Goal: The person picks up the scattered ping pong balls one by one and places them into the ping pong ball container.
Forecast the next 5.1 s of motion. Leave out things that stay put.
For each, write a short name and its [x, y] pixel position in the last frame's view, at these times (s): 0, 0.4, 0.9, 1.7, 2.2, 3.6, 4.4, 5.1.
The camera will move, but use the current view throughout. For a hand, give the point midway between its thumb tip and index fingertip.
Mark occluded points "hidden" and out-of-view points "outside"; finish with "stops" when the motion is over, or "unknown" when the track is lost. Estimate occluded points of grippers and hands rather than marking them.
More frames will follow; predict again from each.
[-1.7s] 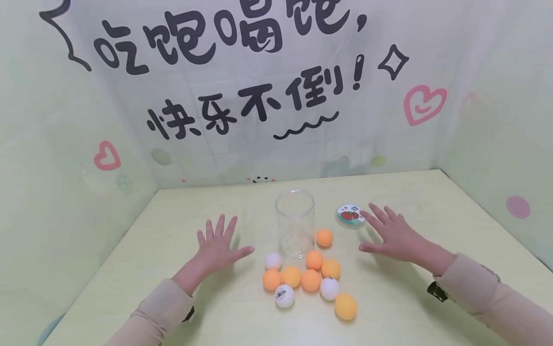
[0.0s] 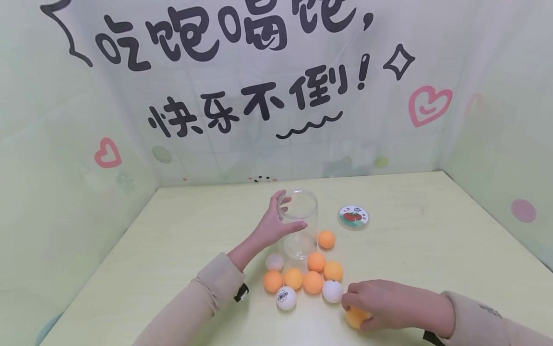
yellow-orange ping pong ball: [357, 316] [360, 308] [353, 264] [323, 202] [302, 198] [290, 241] stops
right hand: [348, 320] [351, 311] [345, 268] [319, 207] [296, 200] [292, 207] [322, 214] [316, 237]

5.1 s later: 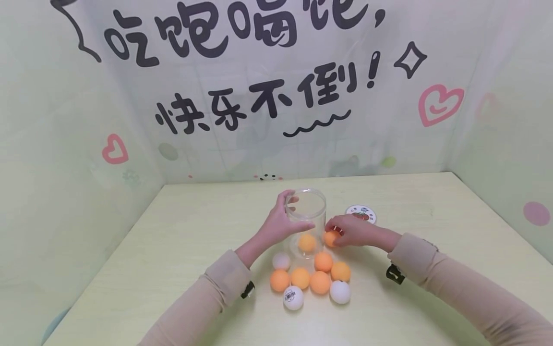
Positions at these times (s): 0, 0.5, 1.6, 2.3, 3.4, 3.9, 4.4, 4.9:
orange ping pong ball: [332, 238] [332, 238] [339, 203] [333, 189] [312, 202] [310, 205] [310, 208] [313, 239]
right hand: [323, 237] [322, 238] [330, 205] [323, 190] [301, 207] stops

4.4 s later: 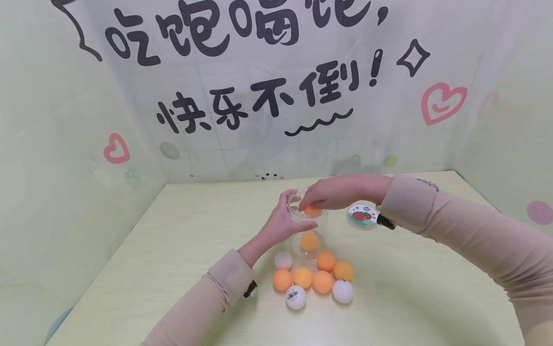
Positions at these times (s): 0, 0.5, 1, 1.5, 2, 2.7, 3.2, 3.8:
orange ping pong ball: [312, 208] [316, 240] stops
yellow-orange ping pong ball: [343, 272] [343, 272] [343, 272] [343, 272] [344, 269] [350, 254] [349, 223] [327, 195]
right hand: [300, 210] [303, 210] [325, 208] [331, 264] [334, 269] [339, 255] [338, 227] [316, 198]

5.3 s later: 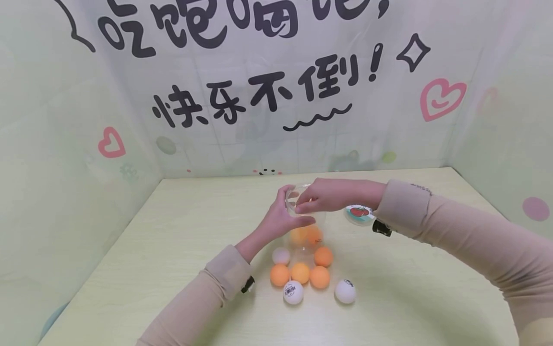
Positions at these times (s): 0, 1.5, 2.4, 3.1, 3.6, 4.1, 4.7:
white ping pong ball: [345, 291] [346, 291] [346, 276] [331, 215] [322, 198] [315, 194] hidden
right hand: [291, 213] [337, 295] [339, 279] [324, 220] [314, 202] [306, 198] [305, 201]

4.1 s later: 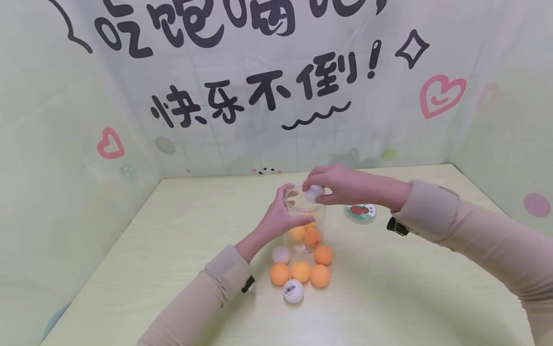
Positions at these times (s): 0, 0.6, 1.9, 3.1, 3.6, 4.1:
white ping pong ball: [314, 193] hidden [302, 231] stops
orange ping pong ball: [323, 255] [323, 255] [323, 255] [340, 247] [344, 231] [343, 205]
right hand: [305, 197] [304, 200] [319, 252] [330, 247] [333, 233] [331, 207]

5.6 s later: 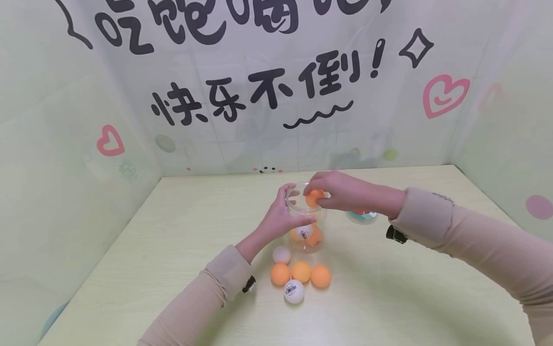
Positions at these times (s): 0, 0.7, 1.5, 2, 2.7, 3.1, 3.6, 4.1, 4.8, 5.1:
orange ping pong ball: [314, 198] [299, 210] stops
orange ping pong ball: [321, 276] [321, 276] [325, 277] [330, 267] [349, 225] [346, 208] [339, 194] [328, 189] [318, 193] [316, 194]
right hand: [304, 199] [315, 203] [316, 280] [321, 269] [340, 230] [336, 214] [328, 199] [319, 193] [308, 197] [305, 199]

